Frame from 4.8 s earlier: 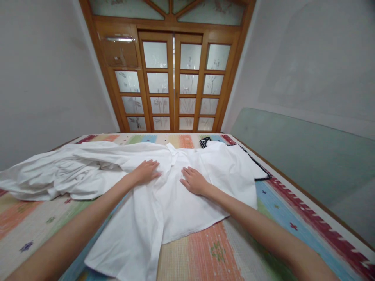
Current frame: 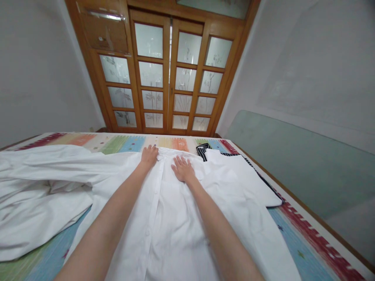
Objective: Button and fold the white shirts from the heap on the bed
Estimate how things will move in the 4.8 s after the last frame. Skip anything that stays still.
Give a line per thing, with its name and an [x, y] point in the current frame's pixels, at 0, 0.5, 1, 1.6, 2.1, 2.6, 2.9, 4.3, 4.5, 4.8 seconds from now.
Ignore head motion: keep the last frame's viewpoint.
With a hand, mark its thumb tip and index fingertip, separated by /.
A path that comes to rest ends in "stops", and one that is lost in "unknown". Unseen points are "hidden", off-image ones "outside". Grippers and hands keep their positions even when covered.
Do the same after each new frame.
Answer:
white button-up shirt: [170, 209] [167, 210] [161, 219] [161, 226] [159, 225] [159, 226] [157, 235] [159, 242] [160, 234] [165, 234]
left hand: [156, 154]/[157, 153] [151, 156]/[158, 150] [140, 179]/[134, 177] [138, 174]/[137, 175] [134, 170]/[135, 169] [133, 172]/[134, 173] [108, 180]/[110, 178] unknown
right hand: [172, 166]/[174, 159] [173, 163]/[174, 157] [176, 166]/[177, 161] [169, 204]/[168, 190] [181, 240]/[173, 217] [182, 239]/[175, 218] [176, 260]/[165, 247] outside outside outside

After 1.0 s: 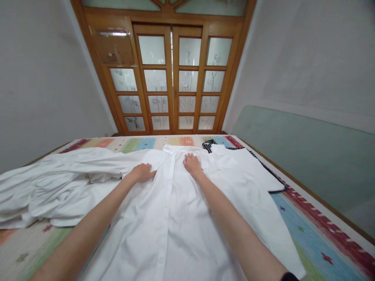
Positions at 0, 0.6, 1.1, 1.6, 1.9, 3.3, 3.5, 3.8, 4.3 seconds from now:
white button-up shirt: [175, 205] [176, 208] [174, 207] [174, 207] [173, 213] [175, 214] [176, 212] stops
left hand: [155, 171]/[149, 171] [153, 168]/[152, 169] [149, 164]/[150, 165] [149, 166]/[149, 167] [131, 172]/[131, 171] unknown
right hand: [185, 160]/[185, 156] [181, 190]/[179, 180] [193, 214]/[185, 198] [193, 214]/[187, 199] [190, 226]/[180, 218] outside outside outside outside/[169, 277]

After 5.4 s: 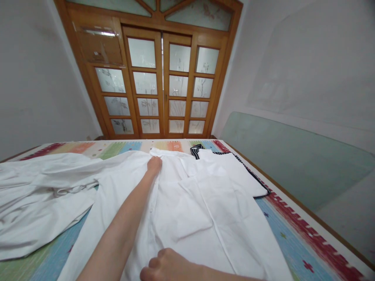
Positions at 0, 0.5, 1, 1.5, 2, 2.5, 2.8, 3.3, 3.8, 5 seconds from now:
white button-up shirt: [162, 207] [160, 208] [162, 214] [156, 222] [156, 220] [152, 224] [151, 219] [153, 218] [151, 218] [155, 221]
left hand: [159, 160]/[158, 162] [157, 166]/[159, 166] [157, 172]/[160, 171] [166, 165]/[168, 162] [189, 178]/[185, 174] [168, 153]/[164, 156] [154, 169]/[152, 167] [153, 174]/[157, 166] [152, 174]/[154, 159] [157, 174]/[159, 164]
right hand: outside [213, 184]/[214, 181] [234, 188]/[233, 187] [178, 274]/[168, 231] outside/[157, 258] outside [205, 202]/[218, 208] [212, 184]/[216, 184] [206, 192]/[212, 184] [236, 156]/[237, 167]

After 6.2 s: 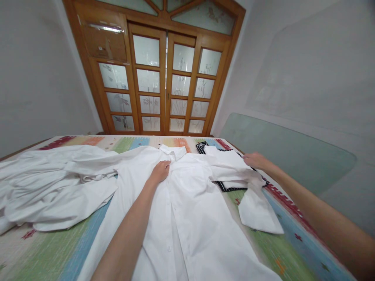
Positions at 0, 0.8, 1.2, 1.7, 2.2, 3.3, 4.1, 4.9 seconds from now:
white button-up shirt: [170, 203] [170, 196] [172, 196] [172, 196] [173, 194] [182, 204] [186, 211] [175, 211]
left hand: [168, 166]/[171, 163] [167, 165]/[169, 165] [167, 165]/[170, 165] [167, 164]/[169, 164] [168, 160]/[169, 161] [176, 191]/[177, 188] [194, 214]/[183, 199] [177, 238]/[176, 232]
right hand: [241, 155]/[242, 158] [168, 163]/[169, 159] [169, 159]/[171, 154] [169, 157]/[170, 153] [170, 155]/[169, 151] outside/[212, 264] outside [274, 269]/[256, 255]

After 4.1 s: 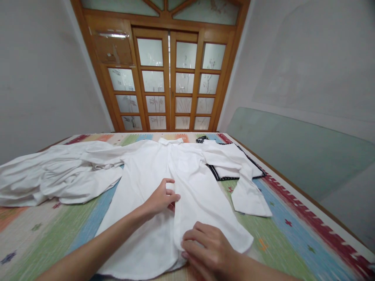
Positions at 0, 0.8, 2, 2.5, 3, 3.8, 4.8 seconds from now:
white button-up shirt: [175, 192] [167, 193] [166, 195] [166, 194] [166, 194] [168, 196] [170, 194]
left hand: [182, 195]/[176, 184] [167, 214]/[168, 211] [112, 184]/[112, 183] [125, 181]/[124, 181] unknown
right hand: [188, 250]/[184, 252] [251, 243]/[236, 231] [226, 198]/[225, 199] [216, 193]/[216, 187] [218, 192]/[218, 187] [224, 203]/[221, 189] [236, 217]/[231, 197]

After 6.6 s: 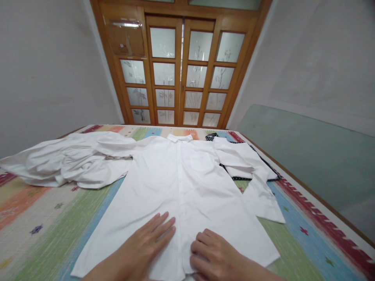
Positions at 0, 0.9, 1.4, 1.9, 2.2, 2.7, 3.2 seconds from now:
left hand: outside/[178, 230] [177, 270]/[182, 267] unknown
right hand: [191, 271]/[196, 266] [191, 275]/[192, 278] [190, 279]/outside [192, 180]/[189, 180] [220, 163]/[215, 158] [233, 151]/[231, 154] [227, 148]/[223, 148]

